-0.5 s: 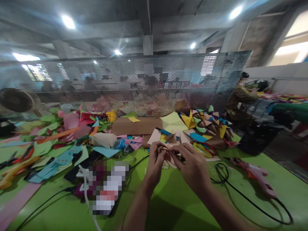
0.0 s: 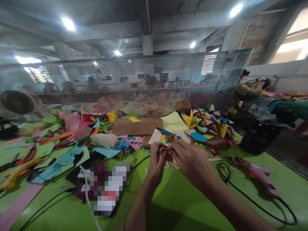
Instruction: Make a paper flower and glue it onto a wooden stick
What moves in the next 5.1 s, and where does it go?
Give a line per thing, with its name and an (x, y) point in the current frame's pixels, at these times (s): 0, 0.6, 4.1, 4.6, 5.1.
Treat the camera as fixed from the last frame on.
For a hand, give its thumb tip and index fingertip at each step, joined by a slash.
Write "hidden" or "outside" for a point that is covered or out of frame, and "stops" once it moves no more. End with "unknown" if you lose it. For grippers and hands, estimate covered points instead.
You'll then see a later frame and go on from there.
left hand: (165, 150)/(166, 148) (166, 150)/(167, 148) (168, 153)/(167, 149) stops

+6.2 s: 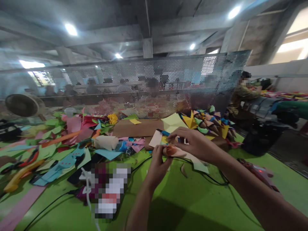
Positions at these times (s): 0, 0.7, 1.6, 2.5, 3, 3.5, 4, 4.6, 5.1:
peach paper flower: (170, 151) (168, 153) (170, 151) (179, 161) (180, 162) (180, 162) (181, 165) stops
left hand: (170, 156)/(170, 148) (172, 157)/(168, 152) (175, 158)/(172, 148) (176, 166)/(177, 157) (179, 167)/(177, 155) (181, 168)/(176, 157) (175, 158)/(175, 158) (175, 161)/(174, 157) (174, 158)/(174, 157)
right hand: (174, 143)/(169, 141) (176, 152)/(172, 150) (178, 148)/(177, 145) (180, 154)/(179, 155) (184, 154)/(184, 158) (181, 155)/(179, 154) (180, 157)/(179, 158) (182, 158)/(185, 163) (180, 158)/(177, 156)

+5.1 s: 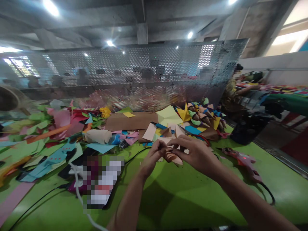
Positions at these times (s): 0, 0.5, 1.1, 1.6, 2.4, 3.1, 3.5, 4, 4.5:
peach paper flower: (172, 156) (172, 157) (173, 157) (172, 157) (171, 156) (168, 141) (162, 141) (163, 143) (164, 144)
left hand: (166, 149)/(166, 149) (166, 151)/(166, 150) (167, 153)/(166, 149) (167, 150)/(165, 149) (165, 150)/(165, 147) (165, 143)/(166, 142) (165, 145)/(163, 141) (162, 146)/(163, 138) (163, 148)/(165, 141)
right hand: (172, 149)/(169, 148) (169, 149)/(172, 152) (171, 148)/(173, 152) (173, 151)/(171, 152) (176, 151)/(169, 153) (175, 148)/(170, 149) (170, 153)/(163, 149) (175, 152)/(169, 149) (173, 153)/(168, 151)

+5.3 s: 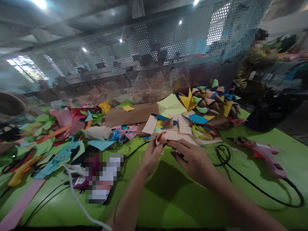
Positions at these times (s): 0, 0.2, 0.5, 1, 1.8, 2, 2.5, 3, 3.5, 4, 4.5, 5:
right hand: (175, 152)/(166, 144) (175, 151)/(167, 145) (176, 152)/(165, 144) (176, 153)/(165, 146) (176, 152)/(165, 145) (176, 150)/(168, 143) (175, 150)/(169, 146) (180, 149)/(173, 146) (168, 146)/(160, 142) (167, 144)/(161, 144) (172, 149)/(162, 145) (172, 154)/(162, 146)

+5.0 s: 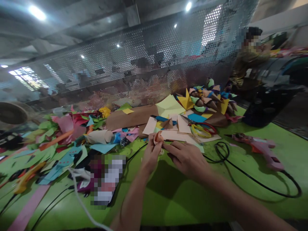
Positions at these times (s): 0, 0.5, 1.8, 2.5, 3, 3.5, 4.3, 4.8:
pink hot glue gun: (262, 146) (262, 146) (262, 146) (262, 146) (260, 145) (216, 142) (187, 143) (189, 143)
right hand: (173, 153)/(162, 146) (172, 147)/(165, 142) (174, 149)/(166, 145) (210, 147)/(203, 141) (259, 151)/(264, 151) (209, 158)/(205, 149) (187, 155)/(180, 147) (186, 154)/(186, 156)

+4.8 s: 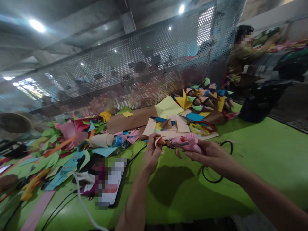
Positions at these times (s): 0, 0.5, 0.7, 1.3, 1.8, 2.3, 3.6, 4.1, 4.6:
pink hot glue gun: (186, 142) (186, 142) (186, 142) (189, 142) (187, 143) (188, 143) (241, 137) (243, 141) (243, 141)
right hand: (184, 152)/(185, 154) (184, 151)/(188, 156) (184, 151)/(188, 156) (185, 151)/(191, 157) (184, 152)/(187, 156) (185, 152)/(190, 158) (242, 142)/(256, 150) (170, 148)/(162, 147) (168, 144)/(163, 145)

